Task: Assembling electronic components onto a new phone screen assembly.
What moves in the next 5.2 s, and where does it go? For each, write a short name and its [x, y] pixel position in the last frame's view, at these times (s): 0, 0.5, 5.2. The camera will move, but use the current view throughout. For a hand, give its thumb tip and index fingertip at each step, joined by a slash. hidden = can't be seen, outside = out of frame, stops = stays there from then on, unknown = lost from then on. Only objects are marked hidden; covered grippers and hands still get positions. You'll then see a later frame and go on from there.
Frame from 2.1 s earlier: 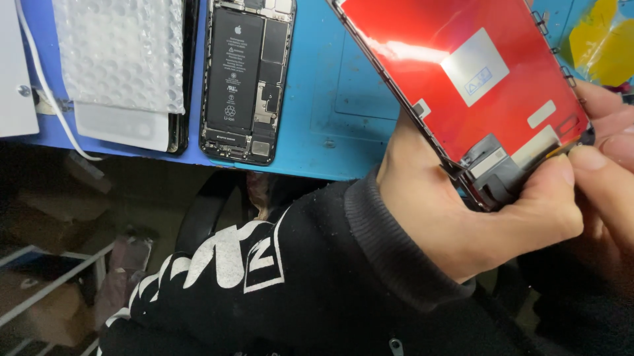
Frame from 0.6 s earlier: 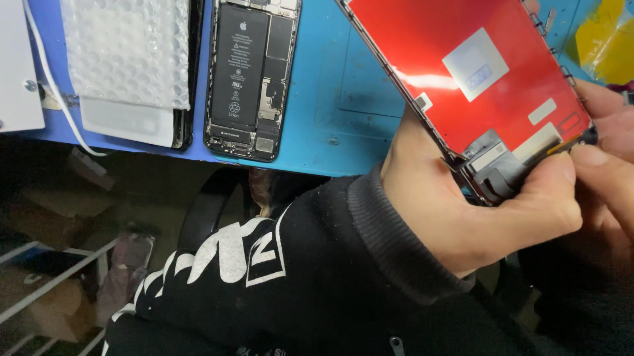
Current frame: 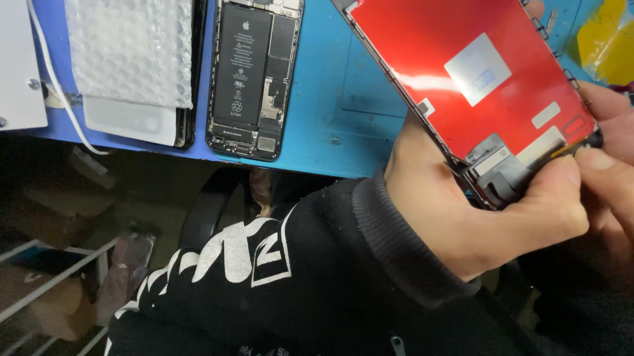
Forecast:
red-backed phone screen assembly: [464, 71] [468, 71] [437, 147]
left hand: [369, 133]/[351, 101] [399, 136]/[379, 101] [329, 120]/[296, 45]

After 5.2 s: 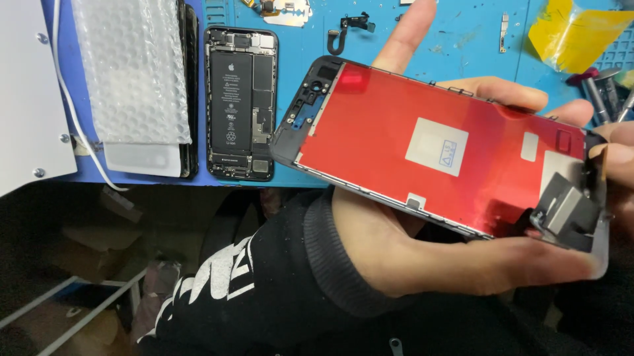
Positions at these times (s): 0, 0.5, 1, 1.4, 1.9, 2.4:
red-backed phone screen assembly: [438, 150] [446, 146] [392, 128] [369, 145] [412, 141] [386, 128]
left hand: [334, 138]/[297, 75] [504, 209]/[367, 5] [479, 213]/[326, 13] [447, 217]/[309, 2] [298, 215]/[215, 99] [363, 182]/[364, 126]

